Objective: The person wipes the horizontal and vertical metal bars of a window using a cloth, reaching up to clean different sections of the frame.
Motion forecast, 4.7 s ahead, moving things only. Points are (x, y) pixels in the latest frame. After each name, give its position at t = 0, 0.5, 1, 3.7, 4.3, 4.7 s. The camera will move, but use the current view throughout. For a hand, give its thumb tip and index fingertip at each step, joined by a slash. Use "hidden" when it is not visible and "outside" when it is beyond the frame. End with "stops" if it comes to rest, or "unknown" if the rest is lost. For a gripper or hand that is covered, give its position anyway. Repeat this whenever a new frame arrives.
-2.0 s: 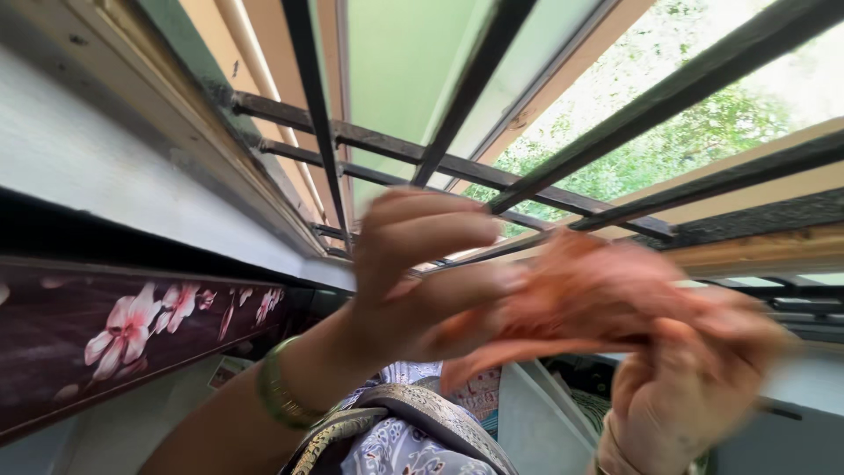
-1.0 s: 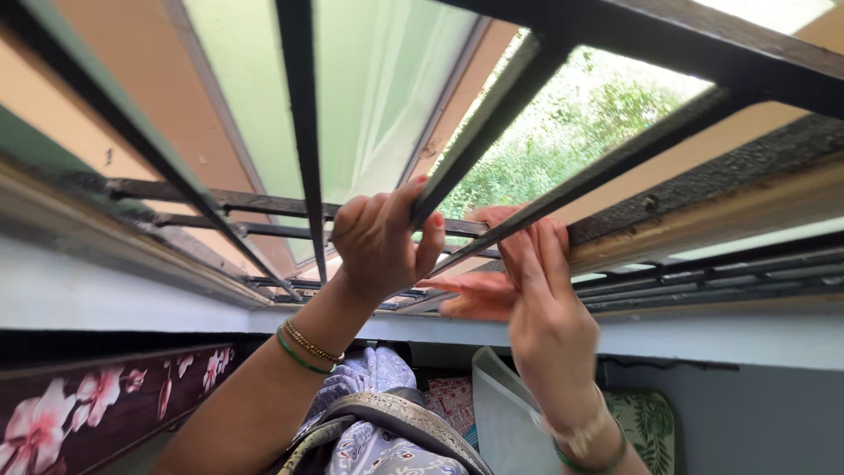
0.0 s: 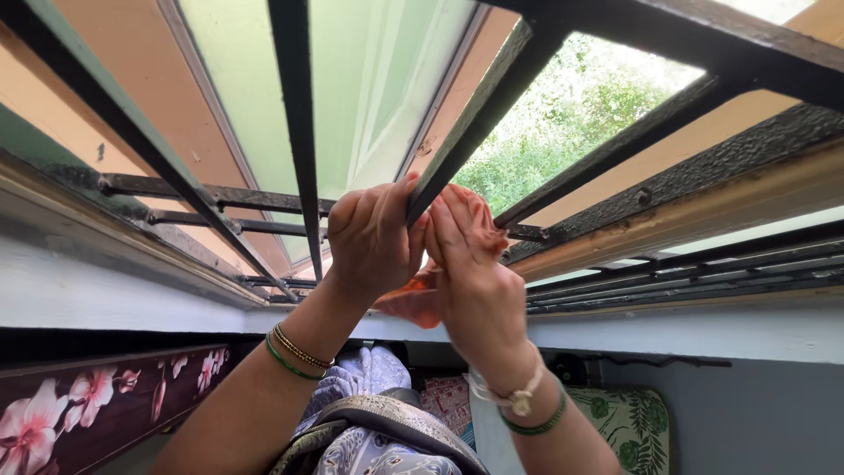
orange cloth: (455, 257) (465, 280) (737, 105) (415, 170) (502, 192) (375, 319)
left hand: (423, 207)/(412, 173) (418, 213)/(410, 175) (419, 215)/(410, 178) (183, 160)/(123, 135) (206, 149)/(119, 69) (228, 158)/(114, 42)
right hand: (441, 249)/(441, 195) (485, 247)/(499, 205) (620, 177)/(654, 131) (395, 89)/(397, 93) (457, 104)/(457, 116) (256, 66)/(256, 60)

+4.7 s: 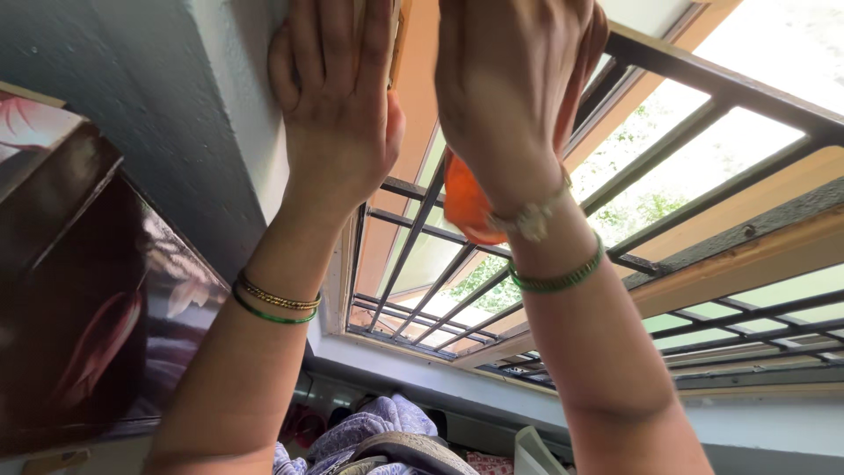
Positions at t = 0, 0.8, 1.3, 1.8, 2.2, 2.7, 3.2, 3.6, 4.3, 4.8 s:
orange cloth: (477, 191) (478, 94) (574, 44) (419, 95) (453, 67) (400, 129) (475, 62) (453, 127) (418, 156) (568, 176)
left hand: (384, 97)/outside (429, 98)/outside (474, 106)/outside (440, 107)/(418, 70) (616, 56)/(622, 14) (418, 110)/(402, 76) (489, 43)/(487, 71) (439, 112)/(464, 122) (429, 173)/(440, 121) (560, 139)/(571, 66)
right hand: outside (505, 18)/outside (616, 9)/outside (512, 183)/(532, 111) (627, 64)/(650, 81) (645, 71)/(662, 44) (641, 65)/(656, 39) (638, 62)/(657, 35) (628, 83)/(666, 51) (639, 113)/(650, 97)

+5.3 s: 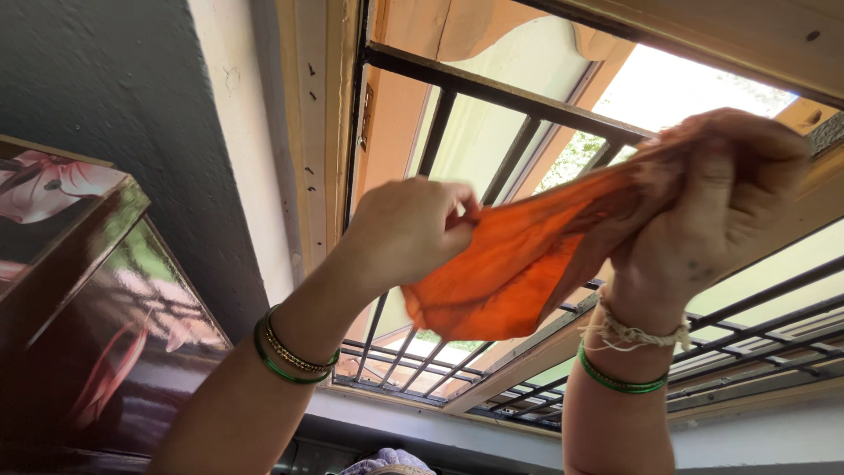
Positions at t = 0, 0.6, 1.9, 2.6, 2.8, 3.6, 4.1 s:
orange cloth: (541, 257) (447, 309) (500, 204) (519, 222) (507, 236) (645, 243) (602, 253)
left hand: (466, 228)/(469, 223) (512, 201)/(502, 189) (467, 13)/outside (470, 31)/(454, 3) (461, 34)/(464, 14) (551, 107)/(530, 84) (560, 96)/(546, 61)
right hand: (716, 136)/(711, 141) (486, 224)/(490, 184) (533, 34)/(530, 21) (534, 29)/(530, 19) (509, 34)/(495, 6) (835, 73)/(820, 61) (718, 155)/(702, 113)

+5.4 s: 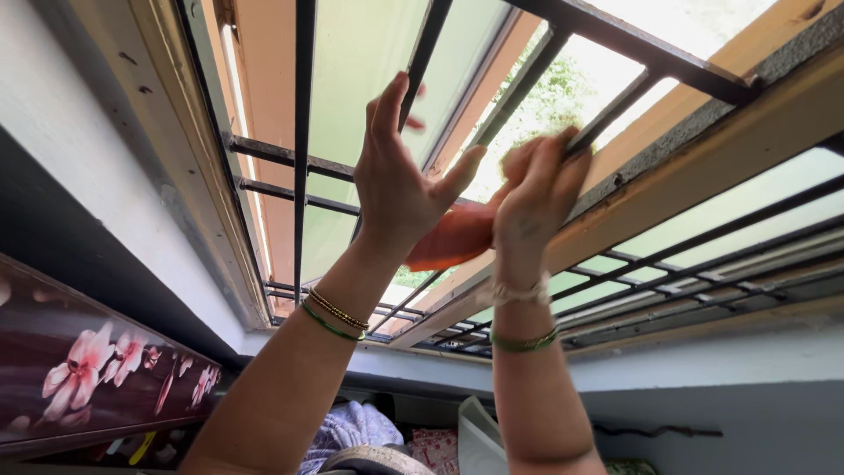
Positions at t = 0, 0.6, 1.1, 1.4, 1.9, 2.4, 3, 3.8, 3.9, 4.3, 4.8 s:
orange cloth: (468, 227) (505, 261) (451, 261) (479, 277) (544, 267) (521, 247) (455, 210) (448, 245) (454, 261) (457, 256) (435, 285)
left hand: (480, 149)/(398, 74) (499, 162)/(417, 86) (498, 161)/(427, 87) (476, 150)/(422, 91) (464, 145)/(418, 93) (464, 143)/(416, 92) (439, 134)/(421, 88) (434, 137)/(424, 91) (436, 140)/(427, 94) (437, 136)/(428, 89) (436, 135)/(421, 87)
right hand: (551, 142)/(542, 142) (536, 238)/(536, 218) (467, 232)/(480, 195) (490, 239)/(500, 206) (574, 238)/(575, 213) (544, 219)/(560, 194) (475, 172)/(483, 159) (467, 212)/(480, 193) (483, 226)/(492, 202) (478, 214)/(466, 188) (460, 236)/(456, 201)

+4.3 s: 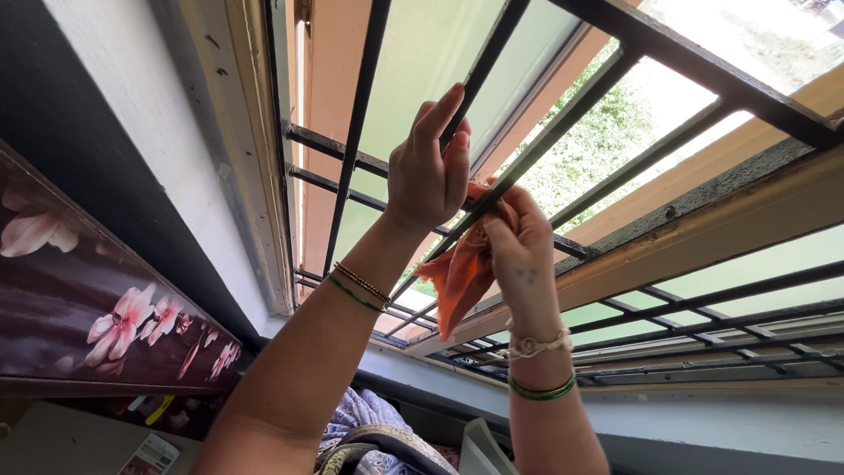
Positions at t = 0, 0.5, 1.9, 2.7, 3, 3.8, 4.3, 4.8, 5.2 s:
orange cloth: (464, 257) (436, 281) (437, 269) (409, 243) (387, 289) (455, 275) (447, 273) (419, 170) (331, 251)
left hand: (458, 133)/(454, 84) (457, 131)/(448, 81) (449, 208)/(452, 160) (401, 215)/(405, 156) (394, 217)/(402, 155) (416, 221)/(416, 184) (411, 246)/(411, 196) (364, 214)/(365, 189) (311, 213)/(335, 212)
right hand: (491, 218)/(483, 191) (469, 237)/(469, 201) (462, 237)/(457, 197) (430, 232)/(435, 182) (424, 220)/(421, 168) (485, 212)/(496, 178) (484, 222)/(493, 188) (389, 194)/(386, 150) (403, 286)/(392, 272)

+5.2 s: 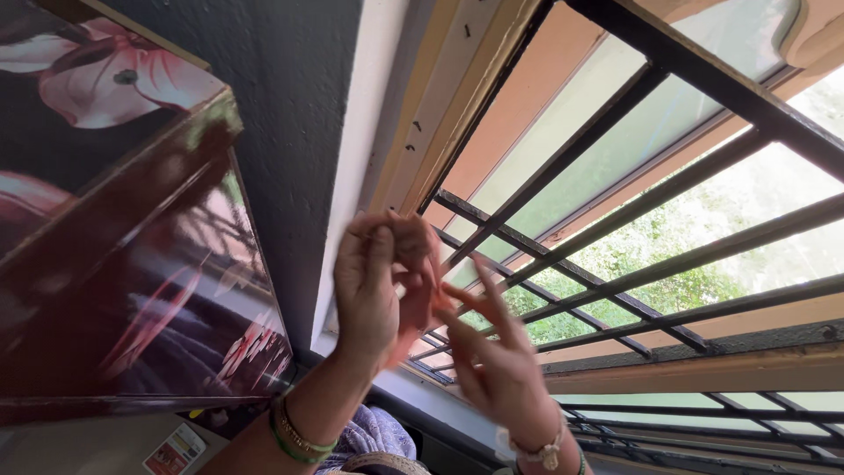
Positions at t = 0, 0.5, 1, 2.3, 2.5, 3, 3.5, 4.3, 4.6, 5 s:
orange cloth: (415, 277) (483, 204) (475, 188) (437, 261) (428, 253) (426, 220) (494, 106) (450, 222) (440, 241) (443, 247)
left hand: (405, 237)/(426, 240) (475, 227)/(496, 185) (487, 222)/(499, 215) (432, 262)/(444, 252) (411, 250)/(417, 233) (426, 256)/(412, 233) (439, 191)/(430, 149) (404, 284)/(405, 263) (402, 279)/(406, 258) (392, 275)/(395, 261)
right hand: (471, 323)/(463, 307) (521, 245)/(526, 233) (525, 249)/(528, 239) (452, 302)/(466, 266) (418, 289)/(419, 272) (428, 242)/(442, 198) (475, 149)/(486, 109) (417, 283)/(426, 240) (410, 275)/(428, 238) (451, 259)/(463, 235)

